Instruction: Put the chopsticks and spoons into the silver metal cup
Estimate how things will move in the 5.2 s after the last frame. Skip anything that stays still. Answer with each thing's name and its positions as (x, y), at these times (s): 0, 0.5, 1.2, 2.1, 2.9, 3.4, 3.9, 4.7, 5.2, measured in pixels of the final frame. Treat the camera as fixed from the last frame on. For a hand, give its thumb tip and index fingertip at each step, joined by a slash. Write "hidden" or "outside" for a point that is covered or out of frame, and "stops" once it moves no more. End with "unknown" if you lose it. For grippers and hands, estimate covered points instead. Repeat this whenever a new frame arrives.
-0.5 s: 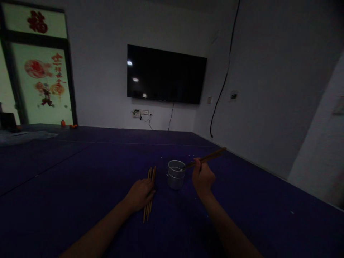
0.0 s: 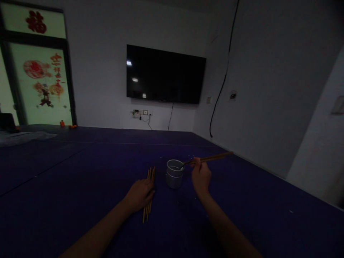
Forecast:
pair of wooden chopsticks: (207, 159) (219, 167) (185, 163) (179, 166) (173, 172) (187, 161) (191, 157) (191, 161) (190, 161)
left hand: (153, 192)/(152, 193) (153, 193)/(153, 193) (153, 192)/(154, 192) (154, 192)/(154, 192) (154, 192)/(154, 191) (154, 192)/(154, 191) (154, 192)/(154, 191) (154, 192)/(154, 192) (156, 188)/(144, 191)
right hand: (199, 159)/(194, 160) (204, 163)/(198, 159) (178, 167)/(175, 167) (174, 170)/(171, 169) (170, 174)/(167, 169) (179, 167)/(175, 169) (185, 162)/(178, 166) (191, 161)/(192, 159) (163, 199)/(166, 205)

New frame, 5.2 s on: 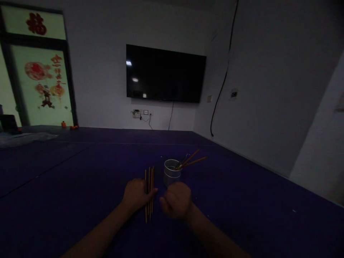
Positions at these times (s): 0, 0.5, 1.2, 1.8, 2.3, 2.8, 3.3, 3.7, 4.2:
left hand: (156, 188)/(145, 191) (150, 192)/(144, 195) (150, 194)/(147, 195) (148, 195)/(147, 192) (149, 196)/(148, 192) (149, 195)/(148, 192) (150, 195)/(150, 194) (150, 193)/(149, 193) (147, 191)/(143, 192)
right hand: (163, 198)/(166, 205) (156, 195)/(159, 202) (152, 197)/(156, 203) (149, 201)/(154, 205) (149, 199)/(154, 203) (148, 200)/(153, 204) (145, 205)/(151, 208) stops

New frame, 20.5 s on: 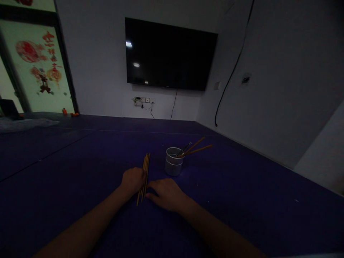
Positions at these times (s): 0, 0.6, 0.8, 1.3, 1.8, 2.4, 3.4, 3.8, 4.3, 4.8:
right hand: (147, 196)/(147, 189) (146, 197)/(148, 190) (147, 197)/(148, 191) (146, 198)/(149, 192) (147, 194)/(148, 190) (147, 194)/(149, 190) (147, 194)/(148, 190) (147, 194)/(148, 190) (147, 195)/(148, 190) (149, 185)/(150, 184)

